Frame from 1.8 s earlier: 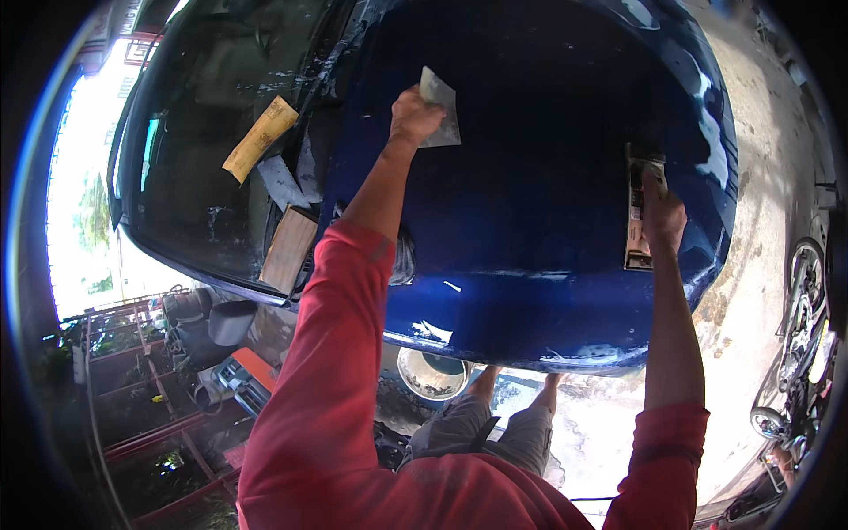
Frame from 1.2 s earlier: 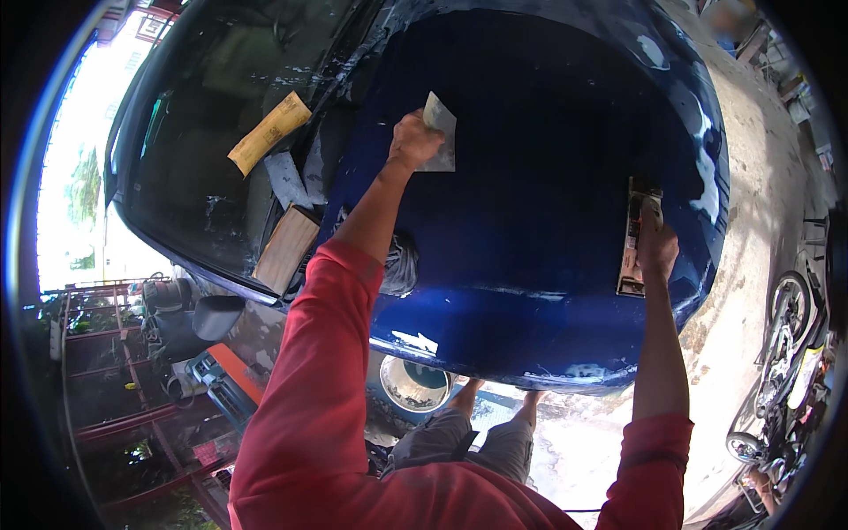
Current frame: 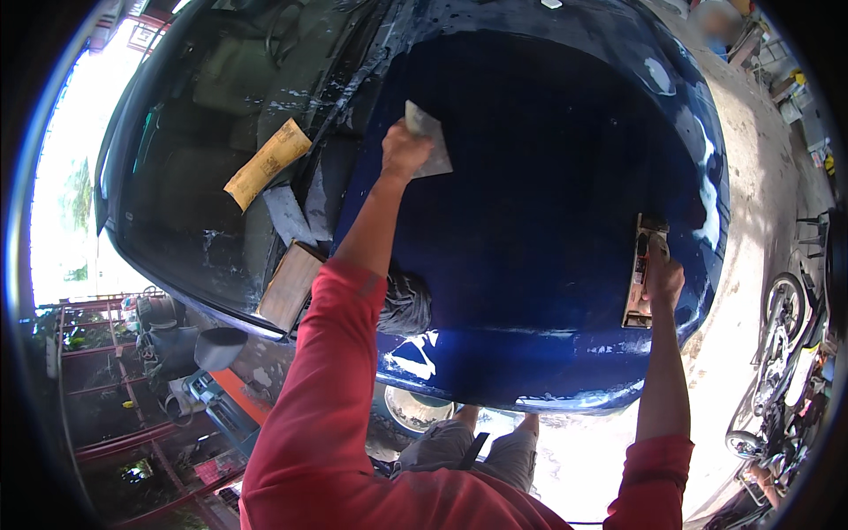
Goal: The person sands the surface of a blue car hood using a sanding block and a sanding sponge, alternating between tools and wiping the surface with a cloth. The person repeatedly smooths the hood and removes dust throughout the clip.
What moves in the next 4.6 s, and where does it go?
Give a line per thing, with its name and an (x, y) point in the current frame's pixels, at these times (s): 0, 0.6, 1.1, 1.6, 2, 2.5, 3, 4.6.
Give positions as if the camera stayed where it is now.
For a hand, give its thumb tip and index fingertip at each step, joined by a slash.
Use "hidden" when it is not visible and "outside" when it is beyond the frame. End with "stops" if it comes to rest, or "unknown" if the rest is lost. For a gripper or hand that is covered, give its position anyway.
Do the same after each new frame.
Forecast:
gray sandpaper sheet: (428, 142) (503, 130) (485, 148) (511, 214) (378, 168) (395, 144) (424, 145) (482, 115)
left hand: (430, 133)/(424, 119) (495, 133)/(493, 118) (492, 137)/(486, 123) (513, 225)/(506, 208) (376, 161)/(361, 149) (387, 135)/(377, 120) (430, 123)/(423, 105) (467, 121)/(466, 103)

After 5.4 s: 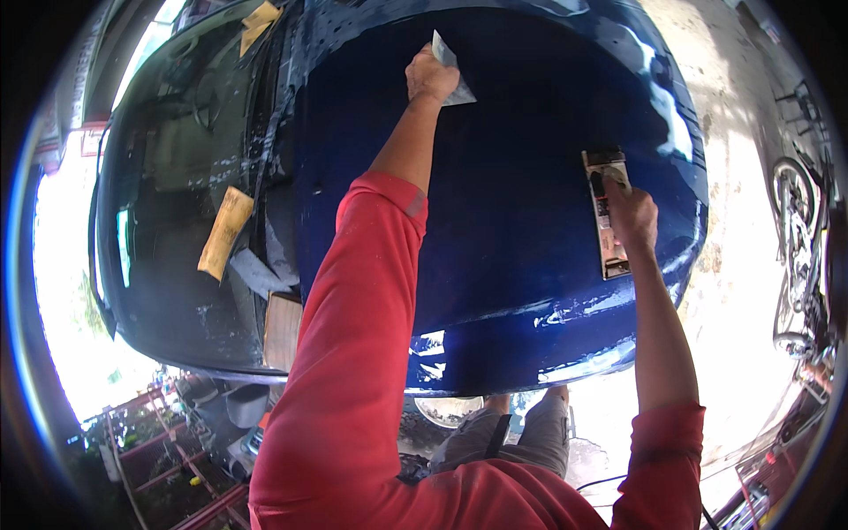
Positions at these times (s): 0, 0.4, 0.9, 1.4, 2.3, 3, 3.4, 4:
gray sandpaper sheet: (450, 73) (467, 196) (511, 243) (494, 267) (479, 247) (447, 235) (472, 217) (531, 256)
sanding block with handle: (610, 213) (608, 211) (609, 218) (641, 254) (644, 253) stops
left hand: (441, 76)/(435, 58) (461, 204)/(460, 182) (496, 253)/(486, 230) (508, 252)/(500, 231) (479, 248)/(468, 228) (466, 222)/(459, 202) (485, 212)/(478, 191) (522, 259)/(517, 238)
right hand: (608, 177)/(619, 197) (607, 178)/(613, 203) (608, 182)/(610, 211) (645, 225)/(647, 233) (644, 219)/(648, 230) (647, 215)/(654, 226) stops

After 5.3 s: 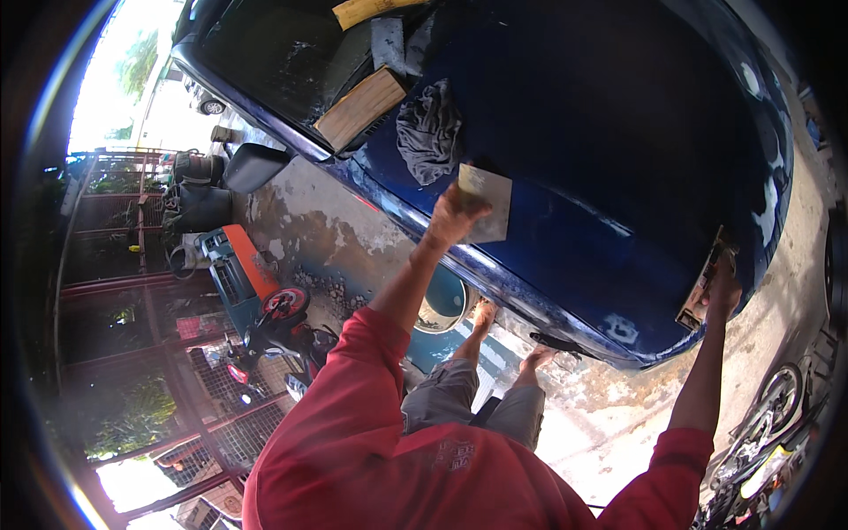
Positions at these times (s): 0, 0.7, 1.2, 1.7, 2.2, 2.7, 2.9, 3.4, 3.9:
gray sandpaper sheet: (481, 204) (547, 200) (379, 178) (402, 103) (401, 101) (392, 106) (426, 84) (412, 81) (456, 31)
sanding block with handle: (706, 278) (676, 222) (677, 227) stops
dark gray cloth: (429, 131) (552, 158) (587, 253) stops
left hand: (485, 208)/(480, 189) (538, 205)/(543, 172) (381, 172)/(377, 162) (400, 107)/(394, 91) (408, 98)/(404, 88) (413, 91)/(408, 79) (421, 88)/(415, 79) (430, 76)/(427, 65) (459, 33)/(451, 23)
right hand: (725, 251)/(714, 272) (682, 186)/(689, 216) (684, 187)/(689, 222) (687, 193)/(690, 227) (689, 194)/(695, 225) (688, 192)/(694, 222) (687, 191)/(691, 218) (684, 193)/(689, 225) (686, 201)/(690, 232)

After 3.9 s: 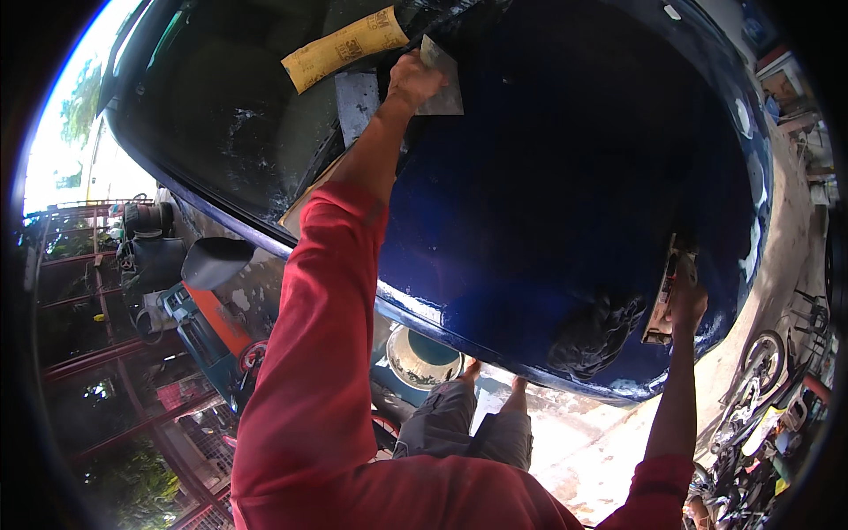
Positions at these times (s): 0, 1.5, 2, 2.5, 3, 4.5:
gray sandpaper sheet: (436, 79) (443, 67) (398, 139) (362, 245) (375, 193) (361, 253)
left hand: (441, 83)/(427, 67) (462, 62)/(446, 47) (404, 145)/(397, 137) (365, 238)/(355, 222) (399, 187)/(391, 167) (379, 259)/(368, 255)
right hand: (681, 262)/(681, 283) (676, 268)/(679, 282) (680, 264)/(677, 283) (687, 261)/(688, 276) (687, 258)/(683, 276) (676, 246)/(671, 265)

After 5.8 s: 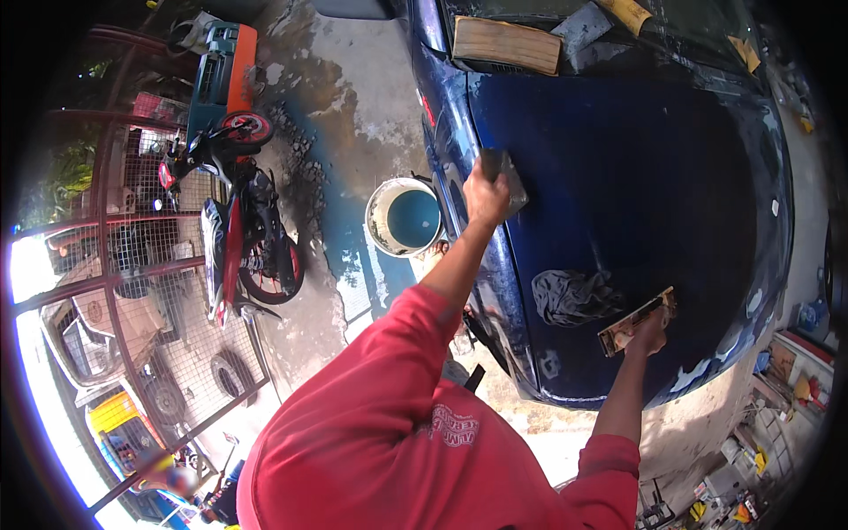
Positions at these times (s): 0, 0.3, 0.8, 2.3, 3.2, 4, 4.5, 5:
gray sandpaper sheet: (502, 183) (507, 141) (466, 76) (452, 244) (493, 156) (558, 91) stops
sanding block with handle: (637, 323) (637, 320) (639, 323) (634, 323) (634, 345) (493, 394) (596, 370) (593, 370)
dark gray cloth: (576, 297) (576, 297) (576, 297) (576, 297) (576, 297) (583, 300) (611, 158) (645, 355)
left hand: (498, 175)/(486, 154) (506, 137)/(498, 128) (456, 87)/(459, 67) (460, 232)/(460, 227) (510, 156)/(508, 143) (548, 314)/(587, 312) (606, 159)/(622, 117) (637, 363)/(661, 356)
right hand: (662, 303)/(646, 319) (663, 300)/(645, 313) (666, 302)/(648, 318) (659, 309)/(642, 323) (658, 342)/(636, 346) (514, 406)/(496, 397) (621, 381)/(601, 375) (620, 380)/(601, 371)

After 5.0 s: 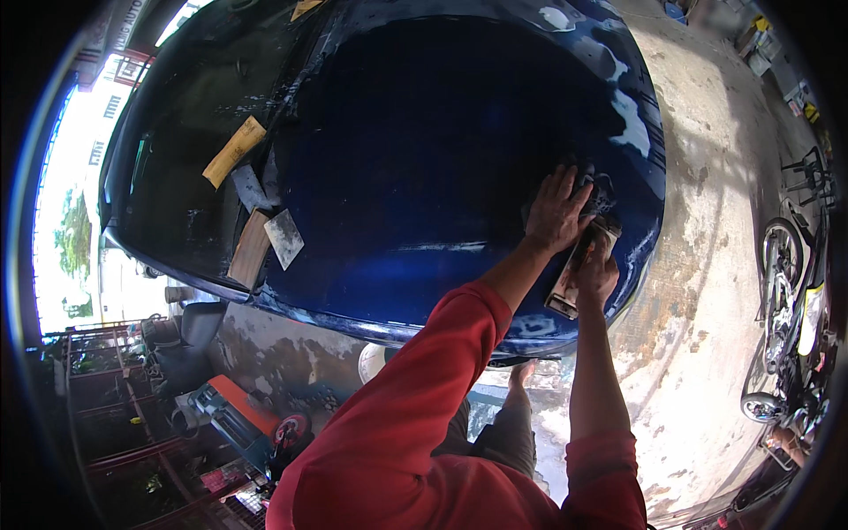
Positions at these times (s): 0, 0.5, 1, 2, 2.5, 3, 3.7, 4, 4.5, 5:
gray sandpaper sheet: (284, 238) (284, 238) (284, 238) (391, 262) (414, 236) (419, 241) (421, 229) (425, 218) (428, 203) (429, 151)
sanding block with handle: (583, 268) (533, 278) (322, 195) stops
dark gray cloth: (572, 199) (571, 221) (564, 230) (594, 218) (591, 217) stops
left hand: (586, 209)/(584, 174) (523, 307)/(505, 266) (315, 187)/(303, 178) (399, 261)/(388, 252) (417, 232)/(398, 223) (419, 224)/(400, 212) (420, 221)/(403, 212) (428, 204)/(411, 191) (430, 191)/(416, 175) (426, 159)/(414, 147)
right hand: (606, 235)/(594, 254) (553, 284)/(529, 276) (539, 222)/(595, 191) (577, 253)/(597, 172) stops

